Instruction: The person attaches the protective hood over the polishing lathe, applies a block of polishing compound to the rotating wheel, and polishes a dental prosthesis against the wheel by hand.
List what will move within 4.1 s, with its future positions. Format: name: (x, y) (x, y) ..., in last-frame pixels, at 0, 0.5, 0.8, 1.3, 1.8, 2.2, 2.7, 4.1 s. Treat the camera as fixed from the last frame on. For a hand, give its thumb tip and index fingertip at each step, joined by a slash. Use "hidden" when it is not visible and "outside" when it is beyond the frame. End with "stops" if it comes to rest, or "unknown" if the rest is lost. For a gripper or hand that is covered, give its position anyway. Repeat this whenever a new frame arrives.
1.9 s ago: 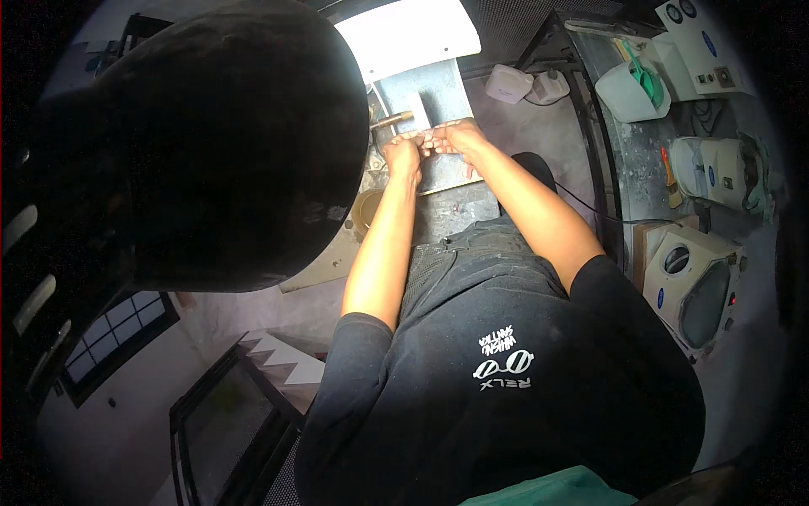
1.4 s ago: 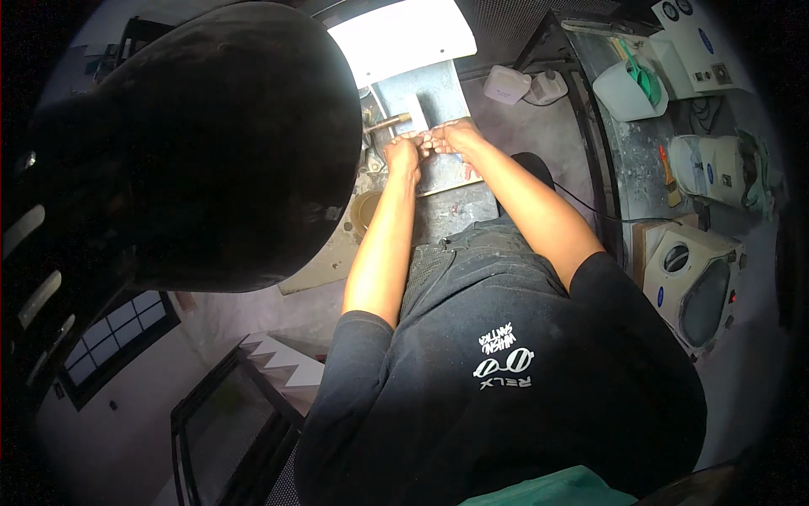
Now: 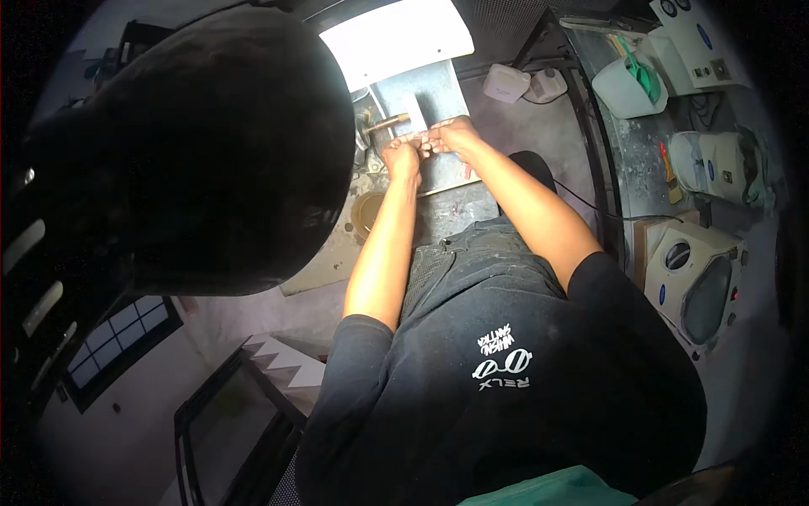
small pink dental prosthesis: (423, 135) (421, 136) (407, 141) (406, 144) (415, 144) (422, 139) (424, 138) (427, 133)
left hand: (419, 134)/(422, 131) (416, 133)/(420, 129) (402, 140)/(403, 136) (402, 145)/(398, 139) (411, 144)/(407, 136) (417, 145)/(415, 135) (419, 135)/(420, 136) (421, 130)/(422, 133)
right hand: (426, 127)/(429, 129) (423, 128)/(425, 130) (415, 137)/(415, 137) (417, 139)/(410, 132) (421, 154)/(421, 142) (431, 146)/(432, 134) (427, 133)/(429, 134) (428, 127)/(430, 128)

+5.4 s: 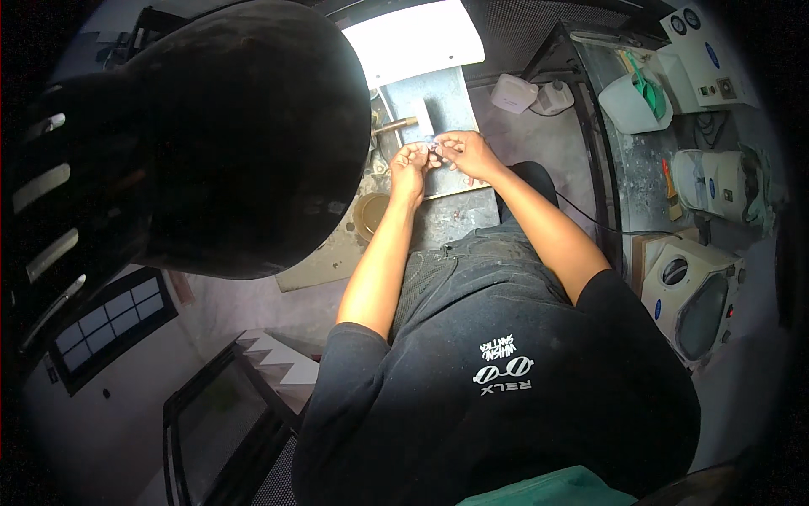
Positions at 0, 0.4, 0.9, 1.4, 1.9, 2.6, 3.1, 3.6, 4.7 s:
small pink dental prosthesis: (431, 145) (431, 141) (430, 140) (429, 159) (423, 167) (411, 171) (430, 176) (437, 174) hidden
left hand: (424, 144)/(428, 142) (422, 134)/(428, 134) (422, 134)/(427, 136) (430, 157)/(428, 150) (416, 173)/(411, 166) (411, 171)/(409, 168) (429, 176)/(426, 175) (434, 181)/(434, 177) (453, 164)/(454, 148)
right hand: (438, 146)/(438, 142) (440, 137)/(436, 139) (439, 137)/(439, 140) (440, 165)/(437, 156) (432, 164)/(429, 163) (464, 146)/(460, 143) unknown

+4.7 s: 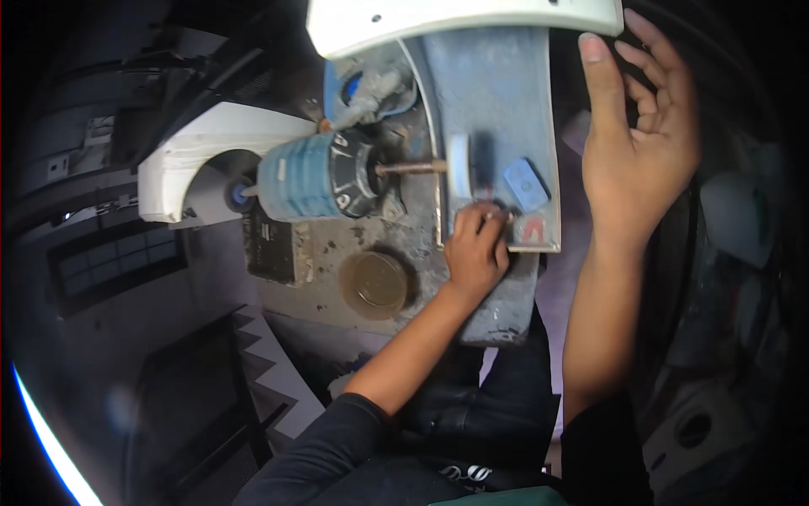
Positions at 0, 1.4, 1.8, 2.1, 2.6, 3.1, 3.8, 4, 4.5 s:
small pink dental prosthesis: hidden hidden hidden hidden (466, 221) (454, 211) (458, 207) stops
left hand: (498, 231)/(504, 210) (502, 224)/(507, 210) (500, 234)/(507, 212) (499, 225)/(506, 209) (466, 224)/(464, 214) (451, 211)/(449, 205) (450, 203)/(455, 201) (445, 205)/(451, 200) (454, 199)/(461, 199)

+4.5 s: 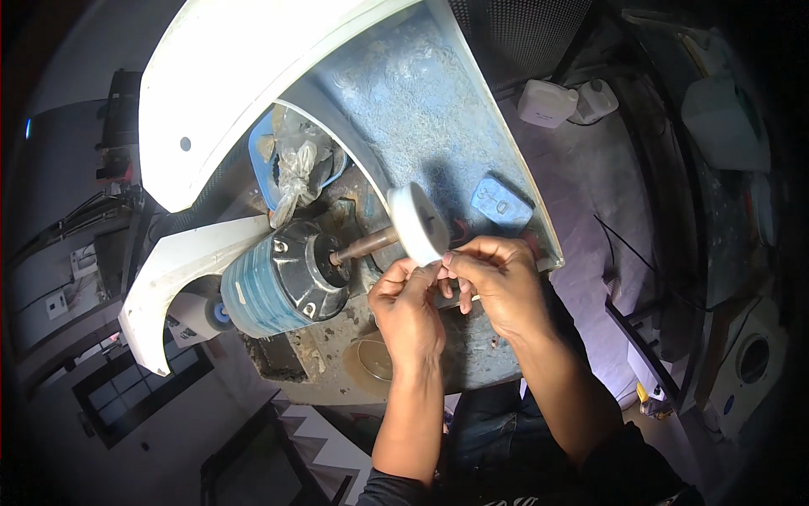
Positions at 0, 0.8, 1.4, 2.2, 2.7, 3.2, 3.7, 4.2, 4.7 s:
left hand: (429, 258)/(436, 255) (421, 268)/(423, 267) (427, 266)/(434, 265) (421, 272)/(421, 268) (421, 271)/(421, 268) (421, 268)/(426, 265) (425, 266)/(428, 265) (421, 270)/(423, 266) (428, 264)/(432, 261)

